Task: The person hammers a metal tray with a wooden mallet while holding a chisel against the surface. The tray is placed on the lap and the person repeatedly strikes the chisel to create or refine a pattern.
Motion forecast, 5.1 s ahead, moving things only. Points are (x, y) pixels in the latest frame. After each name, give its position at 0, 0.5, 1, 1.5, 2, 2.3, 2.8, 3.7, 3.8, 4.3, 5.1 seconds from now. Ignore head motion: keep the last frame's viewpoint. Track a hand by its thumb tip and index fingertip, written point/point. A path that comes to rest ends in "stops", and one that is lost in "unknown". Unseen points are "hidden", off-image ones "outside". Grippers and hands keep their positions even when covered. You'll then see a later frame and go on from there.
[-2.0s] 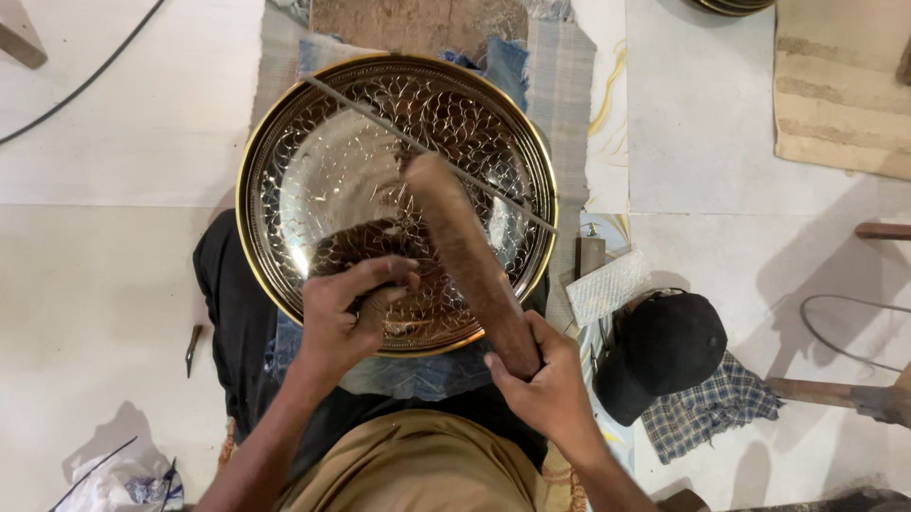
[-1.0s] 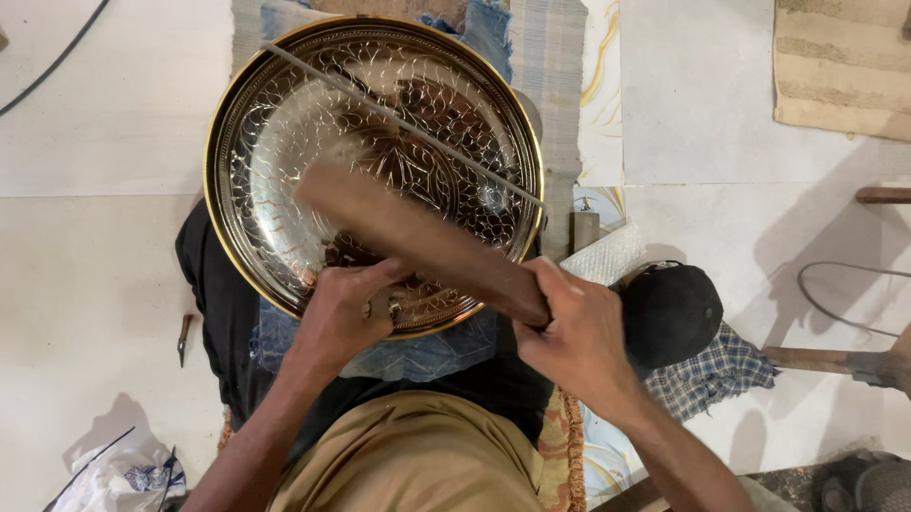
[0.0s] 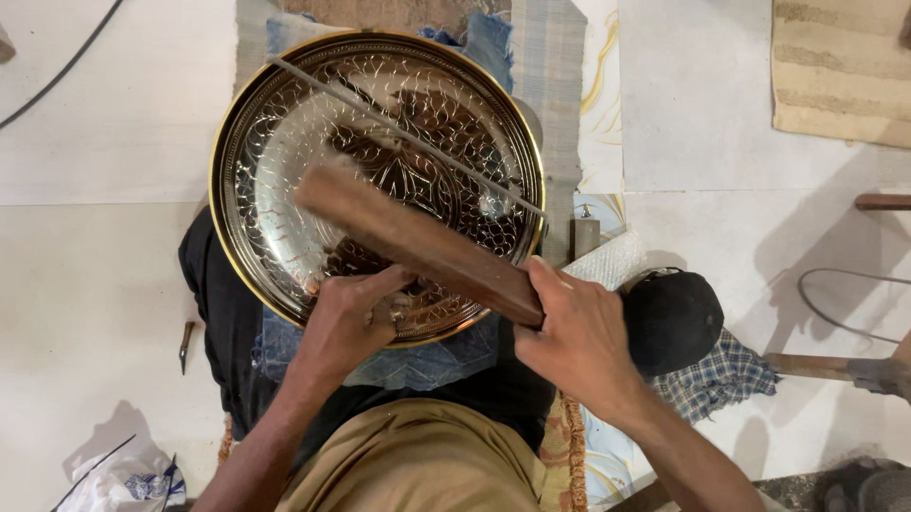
wooden mallet: (423, 247) (422, 259) (410, 267) (419, 235) (424, 207) (401, 248) (408, 219) (405, 224) (401, 240) (412, 212) (524, 193)
small metal chisel: hidden hidden hidden (410, 277) (414, 276) (412, 276) (408, 278) (412, 274) (413, 274) (416, 274) (386, 256)
left hand: (382, 310)/(415, 271) (381, 302)/(411, 272) (384, 303)/(414, 270) (382, 293)/(410, 267) (382, 295)/(412, 257) (381, 295)/(409, 264) (378, 292)/(411, 262) (383, 298)/(412, 258) (385, 301)/(414, 255) (380, 287)/(412, 259) (395, 283)/(409, 255)
right hand: (527, 325)/(524, 283) (533, 331)/(527, 296) (521, 328)/(517, 279) (516, 319)/(516, 287) (504, 308)/(512, 278) (514, 315)/(512, 275) (504, 313)/(510, 274) (503, 306)/(511, 267) (512, 308)/(513, 271) (505, 302)/(510, 266) (484, 305)/(502, 292)

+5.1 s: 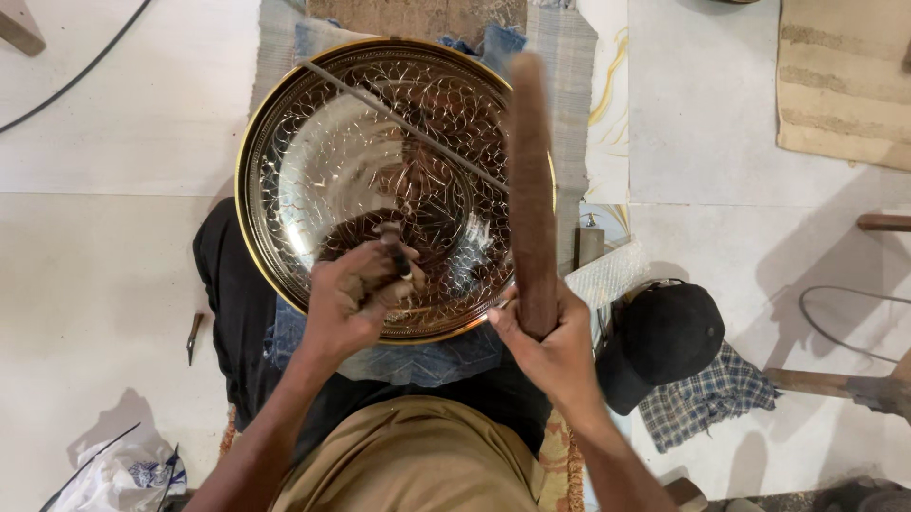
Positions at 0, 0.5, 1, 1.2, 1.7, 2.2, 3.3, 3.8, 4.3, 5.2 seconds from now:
wooden mallet: (532, 199) (475, 254) (449, 261) (449, 259) (460, 238) (455, 244) (462, 228) (426, 205) (429, 181) (415, 249)
small metal chisel: (394, 256) (433, 293) (429, 298) (429, 297) (433, 296) (435, 297) (425, 288) (421, 285) (420, 285) (416, 293)
left hand: (402, 283)/(417, 255) (400, 300)/(434, 275) (392, 309)/(431, 273) (394, 313)/(432, 277) (396, 309)/(430, 278) (395, 313)/(438, 277) (395, 312)/(418, 273) (394, 308)/(412, 280) (391, 306)/(412, 269) (391, 319)/(413, 273)
right hand: (489, 307)/(507, 295) (498, 341)/(520, 311) (537, 331)/(541, 297) (530, 334)/(535, 298) (528, 323)/(535, 296) (527, 328)/(531, 291) (517, 313)/(525, 281) (525, 310)/(526, 282) (521, 289)/(528, 257) (522, 320)/(521, 276)

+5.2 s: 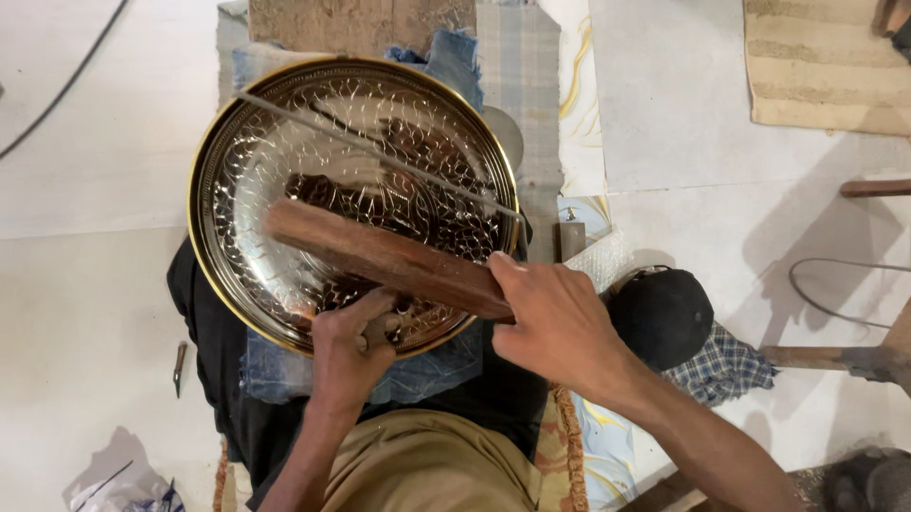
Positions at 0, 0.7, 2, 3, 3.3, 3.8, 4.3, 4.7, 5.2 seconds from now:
wooden mallet: (391, 262) (417, 238) (402, 248) (406, 251) (506, 160) (475, 245) (416, 268) (428, 231) (416, 269)
small metal chisel: (400, 304) (414, 299) (411, 303) (416, 306) (385, 286) (413, 295) (400, 301) (412, 296) (402, 301)
left hand: (378, 333)/(395, 284) (388, 328)/(404, 287) (384, 325)/(403, 289) (388, 330)/(407, 294) (396, 308)/(396, 280) (381, 314)/(408, 279) stops
right hand: (505, 323)/(501, 279) (484, 326)/(486, 289) (519, 314)/(509, 275) (525, 315)/(515, 270) (488, 315)/(493, 281) (496, 345)/(520, 308) (520, 336)/(521, 303) (506, 329)/(519, 296) (520, 347)/(517, 314)

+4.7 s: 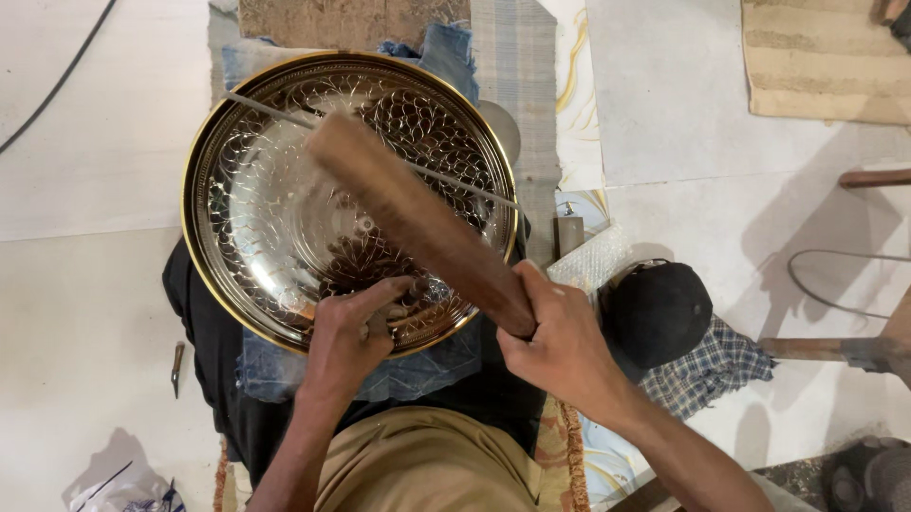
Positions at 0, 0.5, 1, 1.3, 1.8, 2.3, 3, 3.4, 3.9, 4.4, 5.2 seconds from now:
wooden mallet: (424, 228) (413, 265) (425, 259) (439, 234) (411, 258) (434, 233) (456, 242) (440, 209) (405, 258) (421, 227) (441, 232)
small metal chisel: (410, 293) (399, 298) (397, 292) (409, 292) (404, 297) (418, 293) (414, 277) (415, 282) (416, 282) (417, 282) (428, 276)
left hand: (381, 313)/(410, 277) (379, 315)/(411, 279) (376, 316)/(406, 273) (383, 309)/(410, 277) (378, 313)/(410, 277) (378, 320)/(411, 275) (380, 299)/(411, 257) (375, 296)/(408, 264) (385, 306)/(412, 267) (381, 301)/(416, 267) (395, 302)/(433, 268)
right hand: (504, 324)/(516, 291) (518, 342)/(515, 310) (505, 347)/(508, 306) (491, 329)/(503, 295) (511, 334)/(514, 297) (500, 327)/(506, 295) (484, 339)/(500, 316) (486, 323)/(504, 285) (517, 326)/(516, 292) (507, 314)/(513, 281) (521, 316)/(528, 277)

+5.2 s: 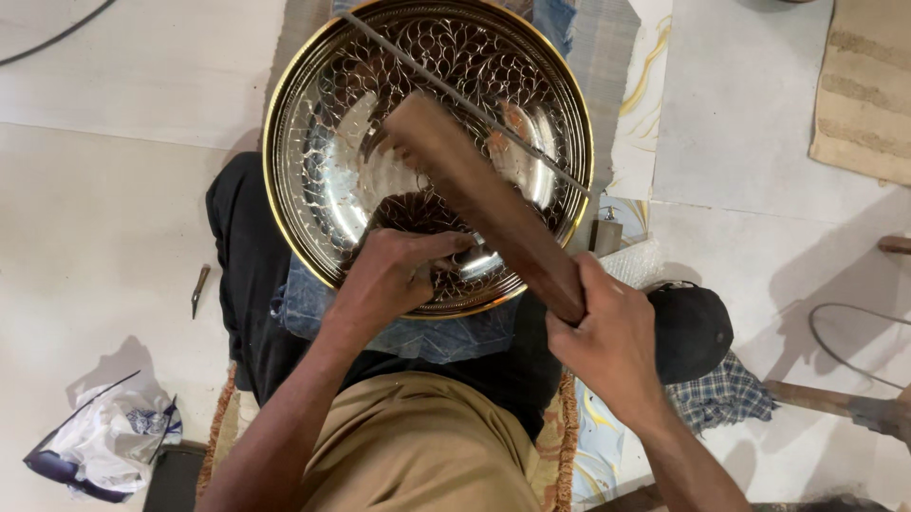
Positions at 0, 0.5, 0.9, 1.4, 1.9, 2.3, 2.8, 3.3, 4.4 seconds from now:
wooden mallet: (487, 209) (542, 216) (518, 205) (457, 215) (454, 205) (485, 125) (441, 213) (443, 199) (446, 186)
small metal chisel: (463, 250) (451, 227) (461, 234) (443, 251) (446, 246) (456, 236) (442, 253) (446, 246) (449, 243)
left hand: (423, 270)/(469, 244) (426, 244)/(454, 212) (424, 254)/(452, 213) stops
right hand: (549, 308)/(565, 271) (524, 316)/(541, 300) (527, 309)/(548, 284) (578, 298)/(579, 254) (578, 294)/(579, 252) (563, 269)/(579, 238) (569, 297)/(565, 243) (564, 298)/(569, 255) (558, 290)/(563, 250)

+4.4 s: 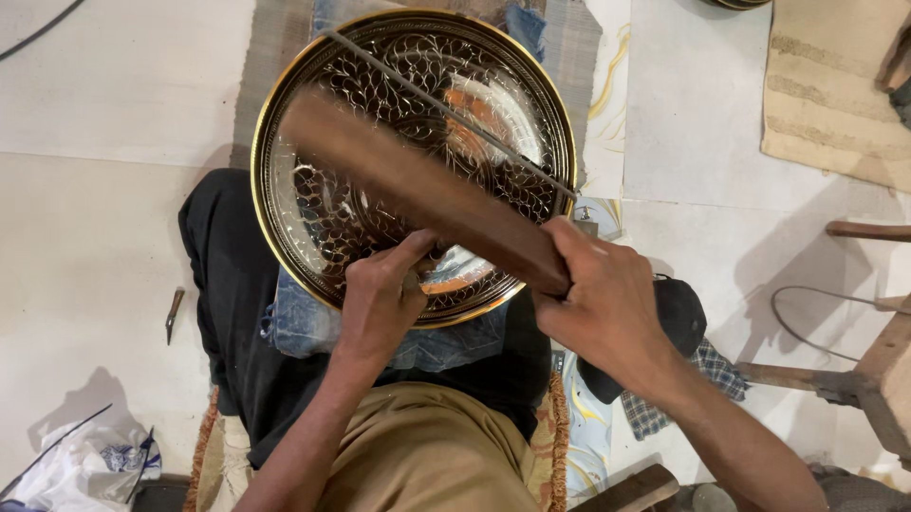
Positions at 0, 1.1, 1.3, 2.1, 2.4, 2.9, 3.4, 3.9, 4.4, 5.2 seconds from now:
wooden mallet: (428, 195) (440, 188) (438, 200) (458, 199) (484, 178) (449, 198) (465, 171) (447, 172) (443, 188) (454, 209)
right hand: (544, 291)/(547, 251) (544, 286)/(553, 249) (549, 286)/(552, 240) (532, 298)/(539, 270) (528, 288)/(543, 268) (536, 288)/(540, 251) (525, 275)/(537, 244) (541, 286)/(544, 246) (550, 289)/(556, 255) (558, 299)/(563, 260)

